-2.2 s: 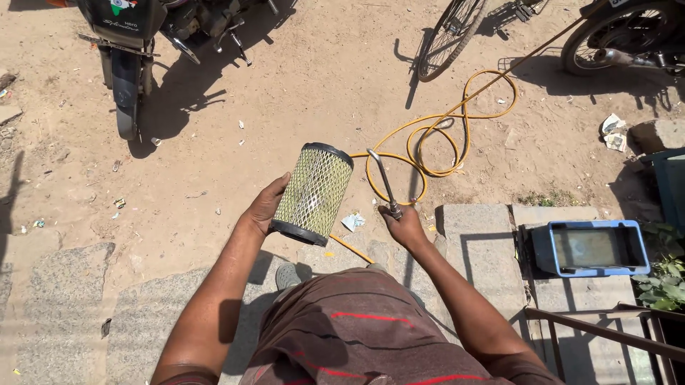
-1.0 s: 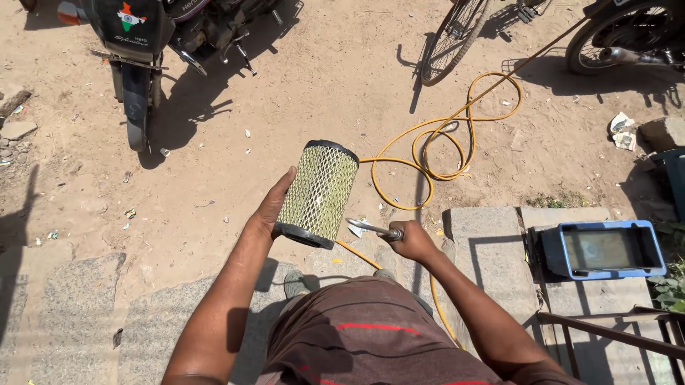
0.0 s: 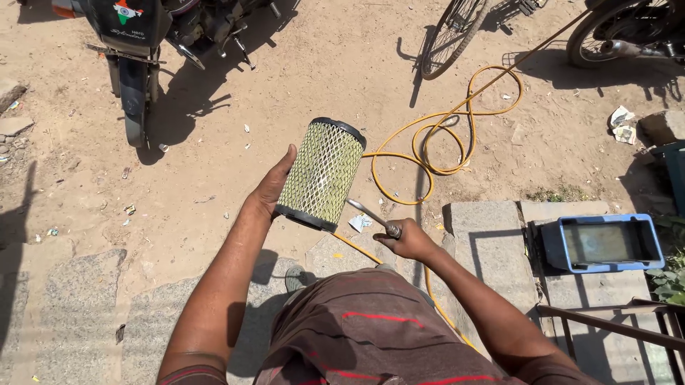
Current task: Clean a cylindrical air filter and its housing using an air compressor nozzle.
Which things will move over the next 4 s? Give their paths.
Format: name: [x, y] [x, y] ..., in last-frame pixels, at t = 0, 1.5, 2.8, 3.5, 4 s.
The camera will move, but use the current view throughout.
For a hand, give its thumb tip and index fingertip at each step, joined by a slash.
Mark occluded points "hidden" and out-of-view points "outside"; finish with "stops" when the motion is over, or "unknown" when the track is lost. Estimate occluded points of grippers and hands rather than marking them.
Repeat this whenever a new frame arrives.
cylindrical mesh air filter: [321, 174] [321, 169] [321, 166] [309, 265] [326, 211]
metal air nozzle on yellow hose: [375, 217] [394, 179] [384, 182] [378, 274] [397, 209]
left hand: [294, 145]/[323, 157] [292, 147]/[313, 154] [288, 142]/[318, 151] [280, 210]/[321, 215] [306, 207]/[308, 174]
right hand: [384, 226]/[397, 233] [387, 220]/[402, 227] [385, 221]/[391, 225] [411, 276]/[408, 271] [393, 243]/[406, 240]

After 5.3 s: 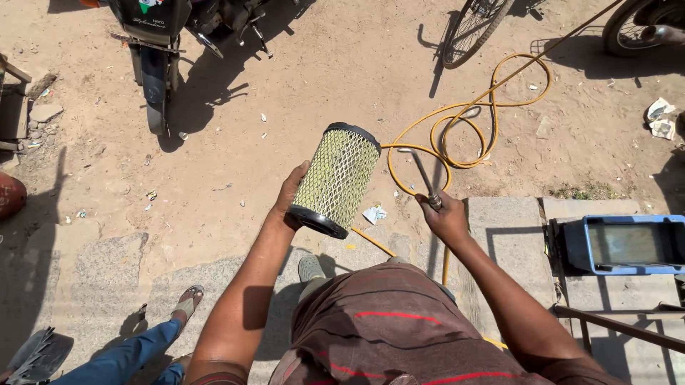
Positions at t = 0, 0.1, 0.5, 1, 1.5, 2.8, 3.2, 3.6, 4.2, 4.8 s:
cylindrical mesh air filter: [335, 180] [341, 174] [331, 179] [343, 181] [348, 184] [342, 125] [311, 99] [341, 126] [276, 122] [254, 117]
metal air nozzle on yellow hose: [426, 180] [441, 159] [400, 198] [392, 211] [418, 183] [400, 166] [420, 166] [392, 169] [356, 155] [350, 145]
left hand: [309, 159]/[334, 163] [309, 158]/[334, 161] [302, 158]/[330, 161] [315, 156]/[343, 164] [312, 156]/[348, 168] [356, 160]/[307, 101] [323, 116]/[290, 92] [327, 141]/[370, 134] [218, 95]/[200, 76] [174, 77]/[170, 61]
right hand: [416, 201]/[427, 205] [422, 195]/[427, 199] [415, 202]/[428, 209] [416, 213]/[424, 213] [415, 214]/[429, 214] [420, 199]/[428, 198] [427, 211]/[433, 210] [401, 169]/[399, 174] [365, 145]/[365, 152] [376, 149]/[375, 155]

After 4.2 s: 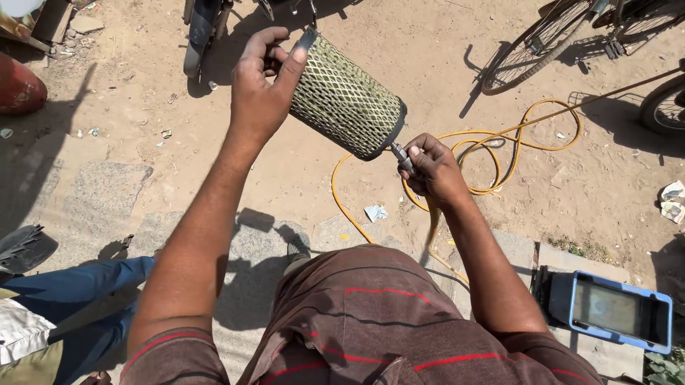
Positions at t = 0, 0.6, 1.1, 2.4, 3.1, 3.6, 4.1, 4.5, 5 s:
cylindrical mesh air filter: [342, 96] [325, 84] [326, 94] [285, 181] [191, 199] [196, 204] [201, 186] [219, 195] [215, 193]
metal air nozzle on yellow hose: [399, 153] [396, 142] [390, 154] [355, 203] [307, 211] [320, 193] [315, 170] [318, 181] [315, 184]
left hand: [301, 52]/[287, 32] [270, 21]/[266, 9] [275, 39]/[269, 29] [218, 161]/[222, 158] [114, 188]/[114, 172] [109, 203]/[111, 182] [110, 207]/[105, 188] [123, 203]/[132, 187] [112, 201]/[125, 183]
right hand: [411, 146]/[409, 152] [421, 152]/[417, 158] [407, 158]/[406, 165] [372, 198]/[376, 204] [340, 219]/[344, 226] [346, 188]/[351, 195] [342, 165]/[346, 173] [338, 172]/[341, 178] [338, 175]/[343, 182]

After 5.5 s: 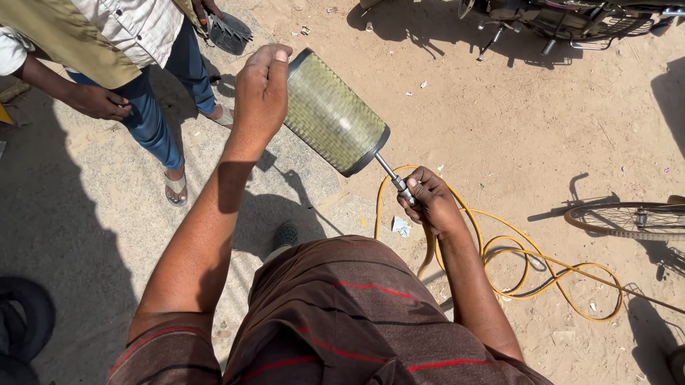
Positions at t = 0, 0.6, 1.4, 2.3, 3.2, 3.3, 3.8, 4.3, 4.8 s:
cylindrical mesh air filter: [332, 112] [329, 112] [327, 111] [338, 122] [341, 120] [348, 118] [346, 108] [375, 116] [383, 105]
metal air nozzle on yellow hose: [390, 171] [387, 172] [388, 167] [393, 173] [396, 173] [399, 171] [400, 166] [423, 178] [430, 172]
left hand: [279, 52]/[288, 51] [276, 55]/[286, 55] [270, 59]/[280, 61] [299, 53]/[301, 55] [293, 45]/[305, 47] [296, 46]/[304, 50] [296, 42]/[308, 44] [330, 48]/[337, 55] [344, 51]/[352, 53]
right hand: [410, 179]/[409, 186] [407, 174]/[406, 181] [409, 173]/[408, 181] [404, 163]/[405, 171] [411, 169]/[411, 178] [408, 162]/[408, 172] [417, 167]/[416, 174] [438, 179]/[436, 187] [444, 175]/[443, 182]

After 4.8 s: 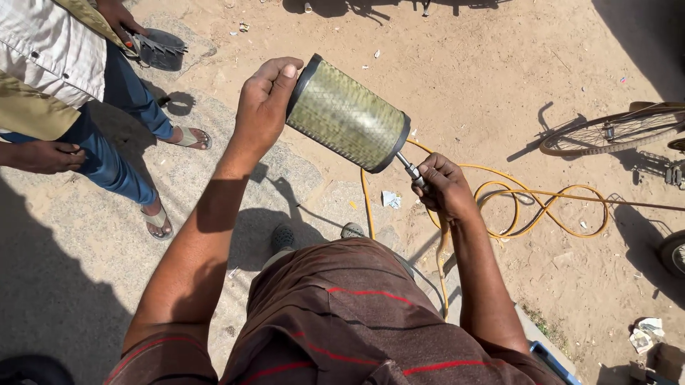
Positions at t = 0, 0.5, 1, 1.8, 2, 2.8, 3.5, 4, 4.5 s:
cylindrical mesh air filter: [347, 113] [346, 111] [345, 113] [351, 147] [351, 131] [306, 158] [318, 191] [313, 199] [305, 174]
metal air nozzle on yellow hose: [408, 166] [408, 175] [410, 178] [383, 203] [378, 194] [380, 194] [385, 193] [389, 170] [375, 176]
left hand: [293, 68]/[303, 66] [290, 59]/[300, 57] [286, 52]/[302, 57] [327, 100]/[327, 94] [321, 101]/[312, 80] [273, 123]/[304, 124] [289, 172]/[314, 176] [275, 191]/[308, 186] [333, 211]/[256, 181]
right hand: [422, 166]/[423, 173] [429, 181]/[427, 189] [439, 196]/[435, 206] [390, 188]/[384, 190] [385, 182]/[381, 185] [403, 197]/[408, 197] [404, 195]/[412, 195] [399, 193]/[408, 198] [397, 192]/[406, 193]

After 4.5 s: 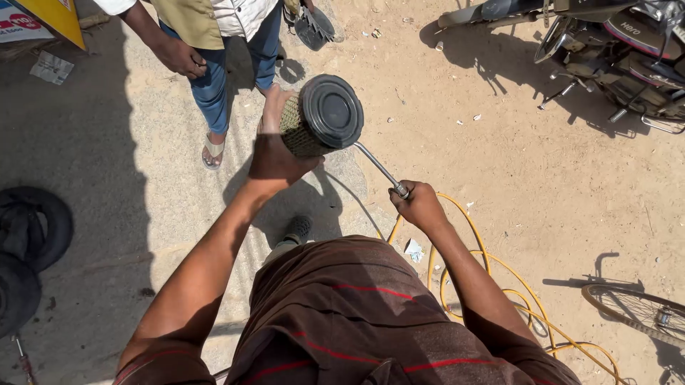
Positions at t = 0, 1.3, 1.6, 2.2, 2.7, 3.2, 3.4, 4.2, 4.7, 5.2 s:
cylindrical mesh air filter: [319, 118] [242, 88] [237, 37] hidden hidden hidden hidden hidden hidden hidden
metal air nozzle on yellow hose: [380, 167] [346, 137] [350, 135] [364, 132] [361, 111] [339, 117] [319, 104] [337, 134] [341, 125] [354, 130]
gray finned plastic housing ring: [314, 28] [314, 28] [314, 28] [301, 69] [240, 4] outside outside outside [274, 28] [262, 24]
left hand: [323, 158]/[273, 84] [201, 75]/[244, 65] [264, 97]/[281, 91] [306, 90]/[292, 75] [297, 104]/[273, 75] [279, 54]/[275, 32] [288, 59]/[290, 43] [317, 81]/[314, 56] [312, 81]/[315, 86] [317, 97]/[313, 74]
right hand: [390, 192]/[398, 198] [351, 170]/[369, 190] [353, 168]/[368, 188] [363, 163]/[377, 189] [362, 146]/[383, 161] [333, 150]/[354, 169] [315, 137]/[335, 156] [340, 161]/[361, 178] [334, 155]/[351, 175] [359, 161]/[374, 175]

